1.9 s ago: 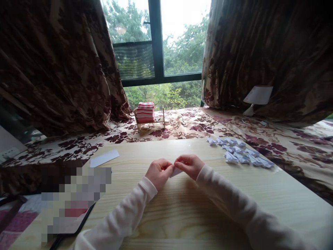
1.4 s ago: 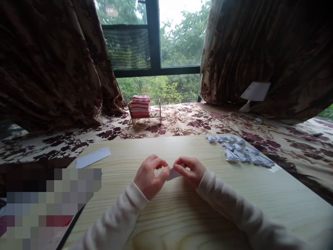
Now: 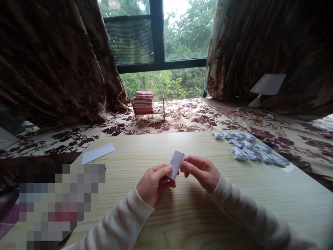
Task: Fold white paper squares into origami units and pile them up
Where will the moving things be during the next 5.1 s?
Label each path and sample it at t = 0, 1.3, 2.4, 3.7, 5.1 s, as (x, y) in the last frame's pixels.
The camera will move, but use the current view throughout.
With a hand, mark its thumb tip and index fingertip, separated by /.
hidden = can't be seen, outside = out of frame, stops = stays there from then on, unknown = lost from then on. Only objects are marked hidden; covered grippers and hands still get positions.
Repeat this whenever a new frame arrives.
small folded white paper: (176, 165) (193, 156) (175, 162) (179, 161) (176, 168)
left hand: (174, 166)/(177, 174) (174, 176)/(174, 189) (173, 166)/(171, 179) (176, 168)/(174, 162) (180, 171)/(179, 164)
right hand: (181, 162)/(179, 170) (189, 152)/(187, 160) (182, 160)/(179, 166) (177, 165)/(180, 168) (178, 166)/(176, 173)

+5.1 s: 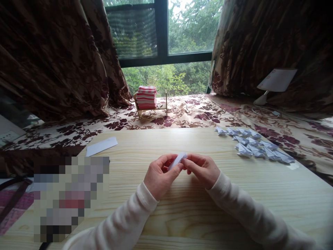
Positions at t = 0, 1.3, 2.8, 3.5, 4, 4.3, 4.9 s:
small folded white paper: (178, 161) (180, 164) (193, 181) (190, 185) stops
left hand: (183, 165)/(182, 158) (167, 148)/(176, 153) (189, 195)/(193, 181) (190, 197)/(192, 182) (189, 197)/(192, 180) (190, 198)/(190, 183) (190, 197)/(190, 183)
right hand: (181, 160)/(179, 166) (189, 158)/(187, 157) (195, 172)/(190, 171) (198, 175)/(191, 177) (195, 180)/(190, 182) (195, 180)/(189, 182) (194, 180)/(189, 185)

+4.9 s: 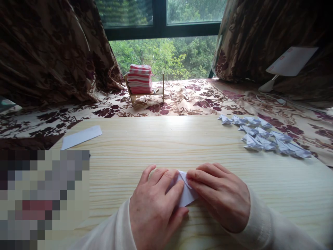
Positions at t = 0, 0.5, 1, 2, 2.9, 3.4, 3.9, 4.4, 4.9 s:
small folded white paper: (185, 189) (185, 189) (183, 189) (184, 189) (184, 189) (176, 191) (192, 211) (196, 203) (195, 208)
left hand: (187, 204)/(188, 186) (186, 203)/(188, 185) (183, 200)/(186, 188) (182, 200)/(186, 186) (184, 191)/(189, 184) (171, 173)/(176, 166) (186, 205)/(195, 196) (189, 200)/(194, 191) (189, 200)/(194, 190)
right hand: (193, 186)/(186, 188) (193, 187)/(187, 190) (193, 185)/(187, 189) (193, 186)/(188, 190) (203, 205)/(184, 185) (201, 198)/(185, 187) (209, 199)/(191, 195) (216, 180)/(200, 171) (208, 192)/(199, 189)

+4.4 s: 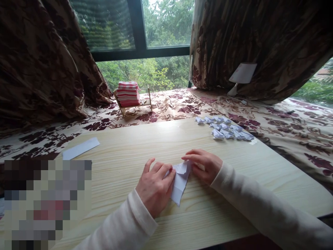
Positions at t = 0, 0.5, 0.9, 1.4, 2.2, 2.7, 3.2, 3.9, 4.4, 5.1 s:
small folded white paper: (180, 181) (179, 183) (179, 183) (179, 183) (180, 183) (179, 184) (181, 179) (182, 191) stops
left hand: (174, 177)/(178, 173) (175, 178)/(178, 172) (174, 178)/(176, 176) (174, 177)/(178, 172) (177, 176)/(177, 171) (175, 178)/(177, 170) (173, 180)/(174, 171) (171, 183)/(175, 173) (175, 184)/(176, 174) (173, 190)/(175, 179)
right hand: (193, 163)/(182, 159) (186, 170)/(181, 171) (185, 172)/(181, 173) (186, 174)/(182, 175) (190, 176)/(181, 175) (182, 169)/(179, 170) (202, 161)/(199, 165) (185, 173)/(176, 165) (179, 176)/(176, 171) (183, 170)/(183, 166)

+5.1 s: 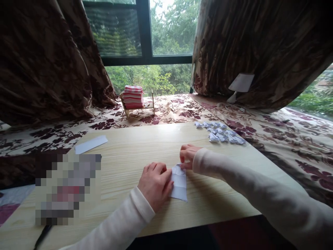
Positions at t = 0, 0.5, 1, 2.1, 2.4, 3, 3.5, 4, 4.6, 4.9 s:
small folded white paper: (178, 183) (169, 172) (170, 161) (167, 161) (165, 164) (165, 162) (166, 163) (164, 162) stops
left hand: (172, 180)/(174, 172) (170, 158)/(170, 161) (168, 152)/(167, 158) (160, 150)/(163, 154) (159, 150)/(161, 155) (162, 148)/(162, 153) (161, 151)/(161, 154) (161, 146)/(161, 151) (162, 147)/(162, 148) (163, 150)/(164, 147)
right hand: (181, 166)/(181, 163) (173, 158)/(173, 156) (162, 150)/(163, 152) (164, 150)/(163, 149) (166, 152)/(160, 152) stops

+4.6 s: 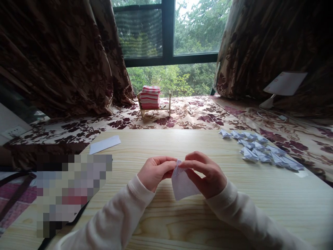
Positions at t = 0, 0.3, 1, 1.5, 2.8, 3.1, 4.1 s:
small folded white paper: (184, 182) (184, 181) (185, 177) (188, 182) (181, 168) (180, 166) (183, 170)
left hand: (183, 164)/(182, 164) (185, 168)/(185, 163) (180, 167)/(181, 161) (182, 169)/(183, 164) (178, 166)/(182, 162) (176, 165)/(178, 163) (177, 167)/(181, 171)
right hand: (188, 169)/(177, 168) (188, 167)/(178, 166) (190, 156)/(185, 162) (186, 159)/(188, 171) (189, 159)/(187, 160) (188, 159)/(187, 160) (188, 165)/(186, 165)

